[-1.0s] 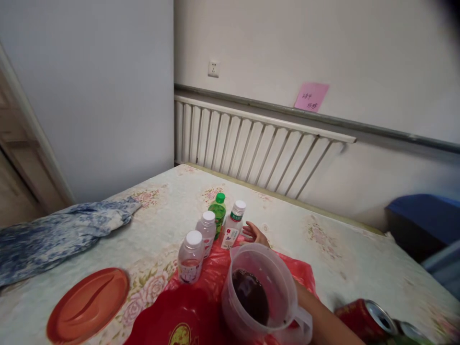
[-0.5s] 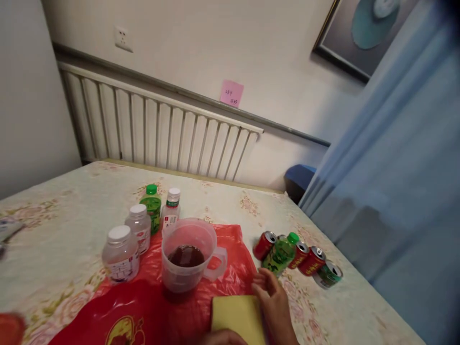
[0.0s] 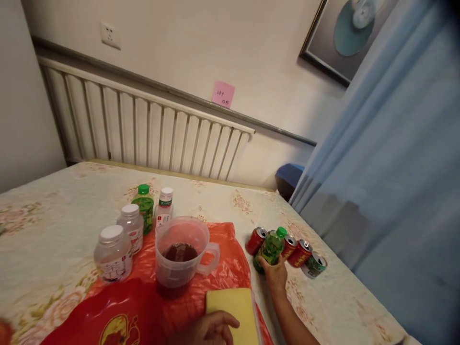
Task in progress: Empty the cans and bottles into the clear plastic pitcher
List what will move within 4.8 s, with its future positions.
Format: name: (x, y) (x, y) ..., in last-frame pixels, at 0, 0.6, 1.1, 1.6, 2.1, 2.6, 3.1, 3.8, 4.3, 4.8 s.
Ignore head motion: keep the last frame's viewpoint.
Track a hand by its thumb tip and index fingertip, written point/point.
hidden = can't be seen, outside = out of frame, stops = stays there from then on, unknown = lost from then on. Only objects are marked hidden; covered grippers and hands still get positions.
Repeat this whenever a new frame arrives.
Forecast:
green plastic tea bottle: (270, 250) (247, 292) (235, 304) (229, 307) (230, 312) (245, 260) (228, 218) (211, 215) (210, 215) (218, 220)
green bottle cap: (282, 232) (226, 291) (205, 316) (197, 320) (199, 320) (193, 319) stops
left hand: outside/(237, 329) (218, 315)/(214, 280) (213, 317)/(216, 303) (207, 319)/(211, 305) (208, 317)/(209, 310) (208, 313)/(209, 313) (207, 318)/(212, 309) (204, 321)/(213, 302) stops
right hand: (261, 254)/(270, 253) (259, 304)/(249, 276) (256, 307)/(241, 280) (253, 309)/(237, 282) (253, 319)/(236, 291) (256, 270)/(246, 249) (245, 214)/(233, 202) (219, 205)/(209, 203) (219, 205)/(208, 204) (235, 215)/(219, 206)

